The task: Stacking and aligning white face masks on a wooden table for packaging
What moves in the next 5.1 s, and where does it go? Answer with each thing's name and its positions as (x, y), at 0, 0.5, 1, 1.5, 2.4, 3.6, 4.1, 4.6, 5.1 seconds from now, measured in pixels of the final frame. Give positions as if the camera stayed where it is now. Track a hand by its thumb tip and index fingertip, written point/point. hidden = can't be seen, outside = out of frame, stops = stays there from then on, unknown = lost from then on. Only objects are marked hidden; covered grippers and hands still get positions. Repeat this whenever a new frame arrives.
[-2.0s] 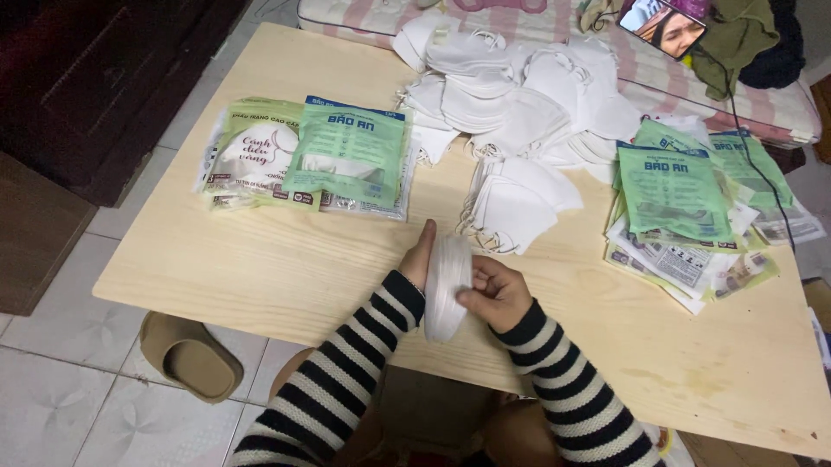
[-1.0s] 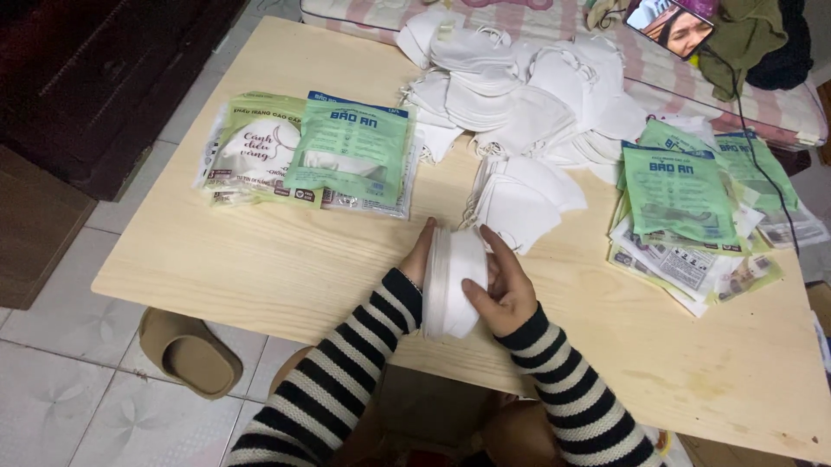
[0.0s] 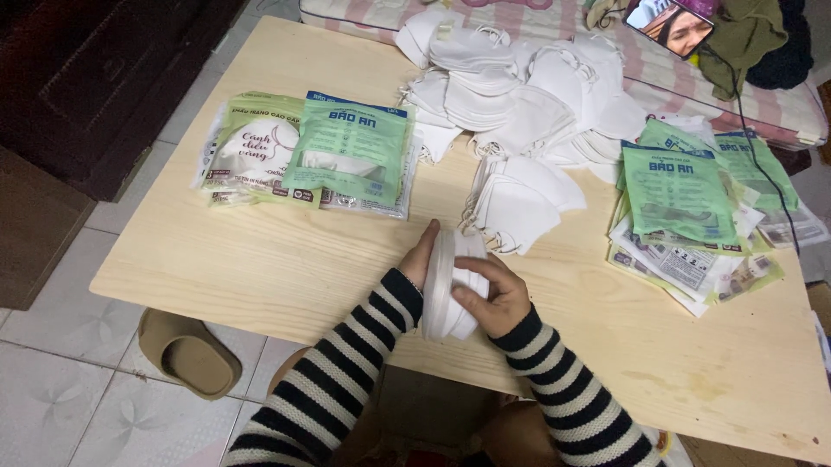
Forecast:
stack of white face masks: (452, 283) (453, 285) (454, 286) (454, 286) (454, 290) (454, 290) (465, 267) (456, 246) (458, 256)
left hand: (444, 217)/(463, 242) (440, 218)/(452, 240) (450, 218)/(451, 242) (445, 216)/(446, 243) (443, 220)/(445, 234) (443, 220)/(447, 234) (450, 216)/(421, 210) (457, 264)/(449, 248) (459, 274)/(446, 249)
right hand: (454, 290)/(457, 262) (462, 282)/(456, 260) (464, 278)/(473, 238) (456, 285)/(458, 256) (464, 275)/(460, 253) (459, 279)/(460, 252) (484, 262)/(501, 229) (481, 266)/(495, 225) (465, 272)/(482, 227)

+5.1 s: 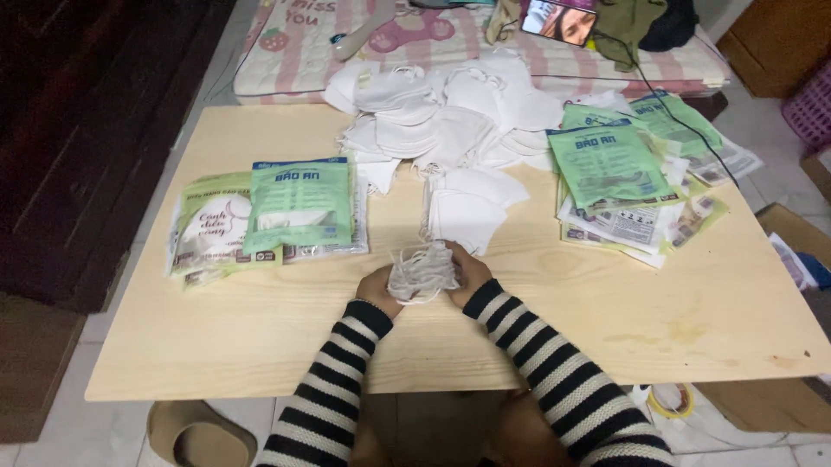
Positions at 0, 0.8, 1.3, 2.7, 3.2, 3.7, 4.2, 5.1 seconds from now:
stack of white face masks: (423, 272) (360, 245) (331, 243) (330, 240) (330, 236) (321, 238) (451, 281) (484, 250)
green Bao An plastic pouch: (606, 163) (608, 164) (603, 166) (594, 168) (603, 165) (423, 290) (422, 296) (402, 289)
left hand: (427, 288)/(413, 269) (382, 259)/(381, 267) (360, 252)/(359, 255) (361, 251)/(359, 248) (361, 247)/(359, 253) (346, 248)/(353, 261) (446, 307)/(445, 289) (445, 294)/(442, 279)
right hand: (434, 285)/(438, 240) (569, 216)/(582, 197) (593, 206)/(593, 194) (597, 203)/(591, 200) (593, 187)/(594, 184) (400, 260)/(404, 267) (454, 294)/(448, 285) (482, 247)/(487, 239)

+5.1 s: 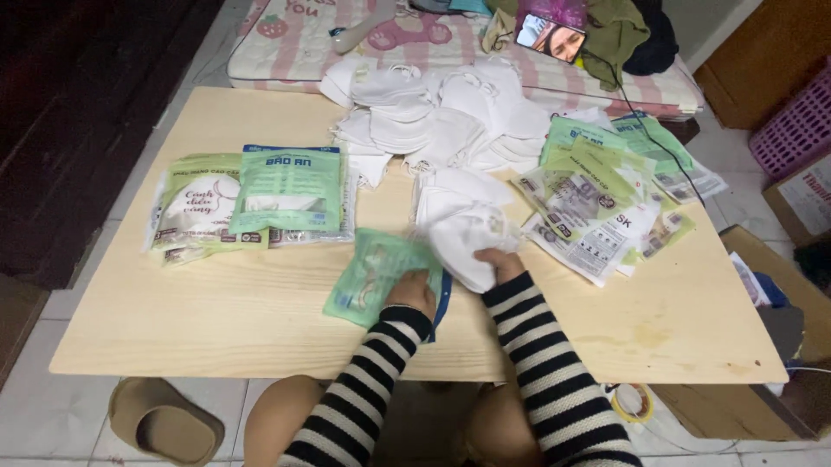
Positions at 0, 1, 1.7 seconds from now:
stack of white face masks: (470, 246) (413, 294) (422, 288)
green Bao An plastic pouch: (387, 282) (365, 295) (358, 306)
left hand: (430, 287)/(427, 273) (412, 282)/(406, 282) (397, 295)/(390, 269)
right hand: (469, 243)/(474, 237) (414, 298)/(405, 267) (420, 301)/(415, 292)

